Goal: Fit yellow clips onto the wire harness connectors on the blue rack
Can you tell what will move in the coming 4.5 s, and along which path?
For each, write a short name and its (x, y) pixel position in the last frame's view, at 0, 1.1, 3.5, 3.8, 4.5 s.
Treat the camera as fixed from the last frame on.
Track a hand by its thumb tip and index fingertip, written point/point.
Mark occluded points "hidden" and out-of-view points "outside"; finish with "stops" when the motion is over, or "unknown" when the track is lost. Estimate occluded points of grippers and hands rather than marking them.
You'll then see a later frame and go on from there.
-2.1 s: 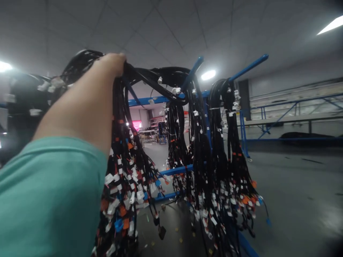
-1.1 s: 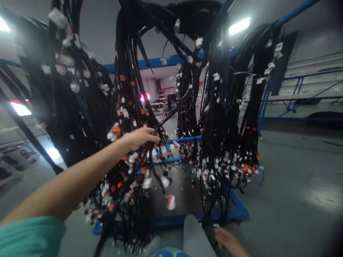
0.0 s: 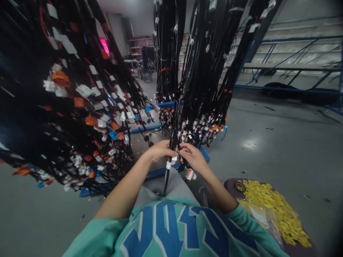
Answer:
black wire harness with white connectors: (174, 144) (188, 140) (186, 140) (185, 140) (185, 143)
left hand: (179, 157)/(180, 151) (194, 144)/(195, 148) (190, 143)/(194, 146) (191, 143)/(193, 145) (194, 149)/(196, 148)
right hand: (179, 152)/(178, 147) (230, 190)/(228, 187) unknown

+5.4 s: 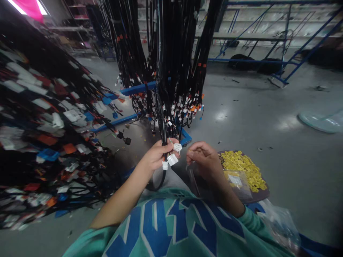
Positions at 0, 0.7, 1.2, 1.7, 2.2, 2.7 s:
small yellow clip: hidden (186, 152) (177, 148) (177, 149) hidden hidden
left hand: (174, 145)/(177, 144) (172, 144)/(174, 144) (174, 145)/(177, 144) (175, 147)/(175, 145) (175, 148)/(174, 148) (176, 151)/(174, 151)
right hand: (188, 153)/(191, 153) (187, 153)/(187, 151) (178, 150)/(177, 150) (177, 148)/(179, 147) (174, 152)/(177, 150) (175, 135)/(170, 131)

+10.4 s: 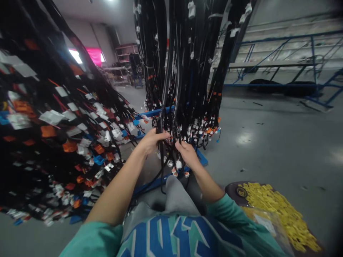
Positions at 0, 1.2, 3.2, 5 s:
black wire harness with white connectors: (169, 136) (169, 157) (176, 154) (184, 151)
left hand: (172, 136)/(165, 136) (176, 168)/(172, 168) (185, 164)/(186, 163) (190, 152)/(190, 156)
right hand: (175, 143)/(173, 148) (175, 150)/(177, 153) (192, 155)/(190, 152) (262, 230)/(262, 236)

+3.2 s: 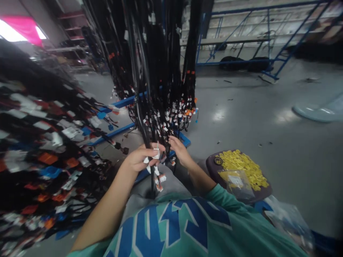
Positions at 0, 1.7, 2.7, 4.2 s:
black wire harness with white connectors: (150, 144) (159, 139) (153, 142) (159, 143)
left hand: (161, 153)/(163, 151) (164, 140)/(166, 143) (161, 147)/(165, 145) (169, 149)/(172, 146)
right hand: (171, 141)/(169, 138) (234, 187)/(234, 191) unknown

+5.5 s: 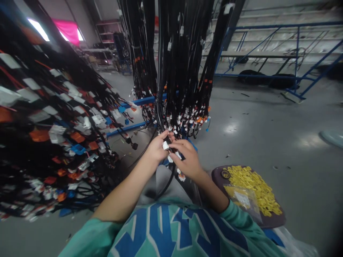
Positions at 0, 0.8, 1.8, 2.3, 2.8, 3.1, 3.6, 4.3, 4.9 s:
black wire harness with white connectors: (165, 139) (175, 138) (173, 131) (173, 134) (176, 135) stops
small yellow clip: hidden hidden hidden hidden hidden (192, 147) (180, 143) (179, 144) hidden
left hand: (168, 132)/(173, 134) (178, 152)/(182, 143) (176, 138)/(175, 130) (175, 141)/(177, 136) (178, 143)/(182, 137) (177, 142)/(181, 137) (178, 142)/(181, 138) (174, 142)/(180, 138) (175, 147)/(179, 144)
right hand: (172, 152)/(168, 147) (177, 146)/(175, 146) (241, 204)/(242, 209) (251, 215)/(247, 214) (232, 171)/(231, 170) (192, 148)/(191, 148) (181, 143)/(179, 145) (179, 143)/(181, 142) (177, 147)/(180, 139)

